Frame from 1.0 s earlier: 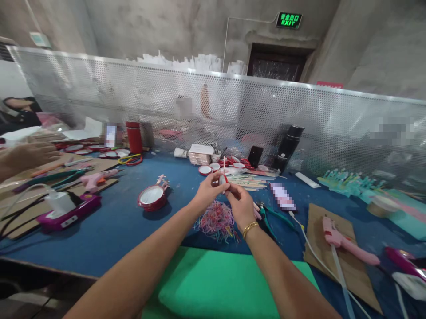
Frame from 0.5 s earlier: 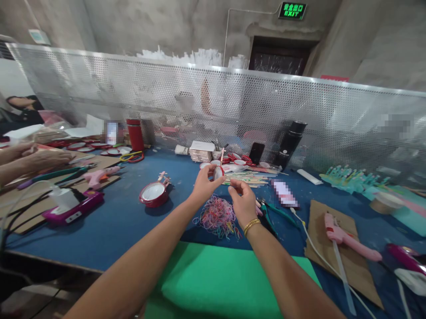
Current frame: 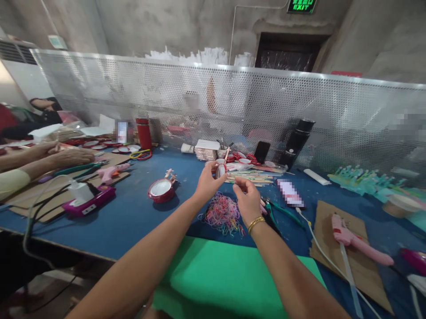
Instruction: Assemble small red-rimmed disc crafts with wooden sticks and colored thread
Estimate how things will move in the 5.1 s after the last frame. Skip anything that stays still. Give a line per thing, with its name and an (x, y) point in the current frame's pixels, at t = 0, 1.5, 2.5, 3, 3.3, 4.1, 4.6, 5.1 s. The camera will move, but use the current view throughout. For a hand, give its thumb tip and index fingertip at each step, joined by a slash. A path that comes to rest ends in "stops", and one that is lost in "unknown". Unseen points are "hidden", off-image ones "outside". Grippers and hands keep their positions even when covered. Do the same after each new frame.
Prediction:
red-rimmed disc with wooden stick: (221, 171) (227, 176) (228, 176) (228, 177) (229, 178) (228, 179) (228, 180) (232, 182)
left hand: (227, 175)/(219, 163) (221, 168)/(231, 171) (223, 168)/(231, 172) (231, 181)/(227, 167) (230, 175)/(228, 171) (225, 169)/(225, 173) (224, 171)/(224, 175) (231, 178)/(229, 168)
right hand: (235, 184)/(235, 180) (226, 191)/(230, 174) (225, 191)/(235, 169) (234, 180)/(230, 181) (232, 183)/(230, 179) (235, 182)/(234, 180) (227, 189)/(234, 172) (229, 190)/(236, 174)

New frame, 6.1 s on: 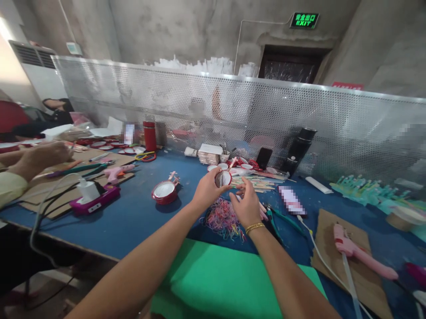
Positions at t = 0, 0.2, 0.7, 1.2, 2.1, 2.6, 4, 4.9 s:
red-rimmed disc with wooden stick: (224, 179) (220, 177) (170, 184) (168, 188) (170, 188) (171, 185) (172, 177) (167, 179)
stack of red-rimmed discs with sticks: (165, 193) (165, 193) (165, 193) (165, 193) (177, 192) (175, 191) (173, 186) (168, 185)
left hand: (231, 188)/(223, 169) (227, 186)/(220, 167) (176, 189)/(165, 175) (176, 192)/(165, 181) (181, 194)/(170, 176) (176, 199)/(170, 175) (184, 180)/(171, 157) (211, 184)/(214, 178)
right hand: (233, 193)/(241, 177) (232, 193)/(240, 178) (232, 194)/(236, 180) (231, 194)/(233, 182) (230, 195)/(232, 183) (231, 194)/(233, 182) (230, 195)/(230, 184) (238, 190)/(237, 187)

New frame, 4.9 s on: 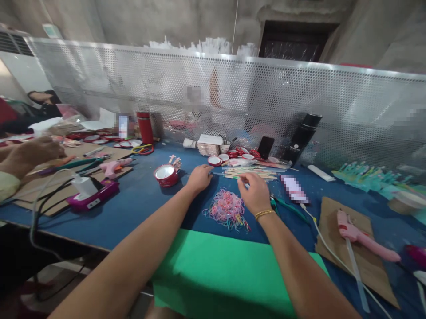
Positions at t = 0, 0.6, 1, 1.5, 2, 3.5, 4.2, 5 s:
left hand: (211, 175)/(214, 169) (214, 178)/(217, 172) (216, 176)/(218, 171) (239, 185)/(247, 181) (243, 186)/(246, 178) (237, 207)/(239, 188) (239, 207)/(238, 185) (211, 165)/(214, 162)
right hand: (240, 181)/(238, 178) (266, 174)/(265, 173) (259, 190)/(259, 195) (251, 190)/(256, 193) (250, 188)/(256, 192) (255, 206)/(246, 190) (250, 206)/(243, 184) (247, 190)/(252, 196)

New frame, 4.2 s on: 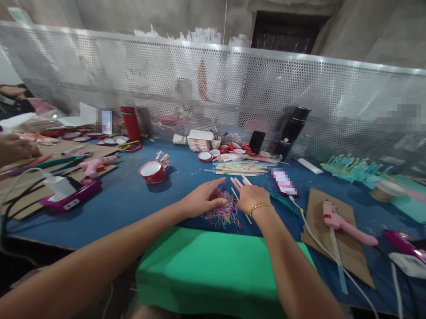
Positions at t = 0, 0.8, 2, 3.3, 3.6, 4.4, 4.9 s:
red-rimmed white disc: (205, 156) (205, 156) (236, 174) (212, 173) (212, 172) (220, 178) (217, 178)
left hand: (227, 204)/(227, 181) (201, 162)/(204, 159) (232, 183)/(234, 172) (211, 171)/(214, 162) (210, 170)/(217, 168) (226, 185)/(226, 182) (221, 178)/(221, 180)
right hand: (239, 202)/(233, 179) (236, 186)/(242, 191) unknown

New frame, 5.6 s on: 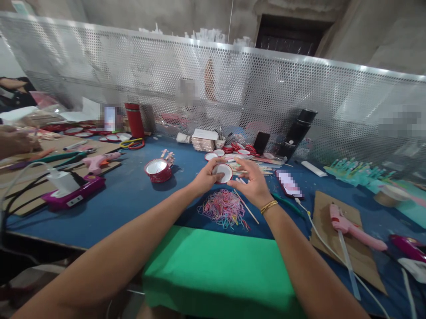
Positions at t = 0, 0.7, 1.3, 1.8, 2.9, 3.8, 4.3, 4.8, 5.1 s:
red-rimmed white disc: (222, 174) (226, 176) (228, 177) (228, 177) (228, 184) (221, 185) (219, 184) (222, 179) (208, 166)
left hand: (227, 176)/(226, 163) (229, 176)/(226, 169) (231, 177)/(228, 169) (230, 176)/(227, 169) (231, 183)/(229, 175) (229, 178)/(228, 176) (225, 176)/(226, 177) (229, 180)/(228, 167) (215, 166)/(209, 160)
right hand: (228, 182)/(233, 158) (226, 192)/(231, 163) (227, 190)/(231, 165) (226, 190)/(231, 166) (234, 176)/(233, 175) (228, 180)/(228, 178) (226, 181)/(227, 181) (234, 173)/(236, 178) (247, 169)/(247, 173)

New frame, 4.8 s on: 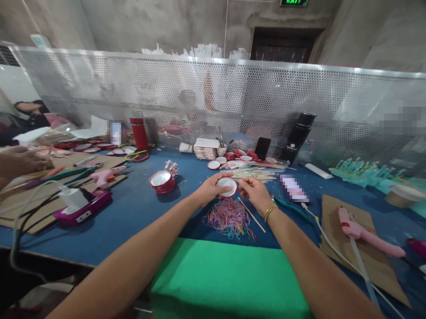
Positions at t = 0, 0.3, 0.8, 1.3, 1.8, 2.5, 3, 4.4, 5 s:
red-rimmed white disc: (226, 187) (211, 175) (214, 177) (216, 177) (217, 179) (216, 181) (218, 179) (220, 181) (225, 183)
left hand: (233, 188)/(231, 175) (219, 174)/(212, 168) (219, 175)/(215, 169) (219, 179)/(216, 168) (218, 181)/(220, 171) (218, 181)/(217, 170) (219, 181)/(218, 174) (220, 182)/(222, 179) (228, 186)/(229, 183)
right hand: (238, 180)/(240, 185) (251, 176)/(251, 179) (247, 196)/(243, 198) (248, 206)/(246, 207) (244, 197)/(242, 198) (241, 196)/(241, 200) (239, 196)/(240, 198) (240, 199)/(236, 199) (239, 191)/(238, 193)

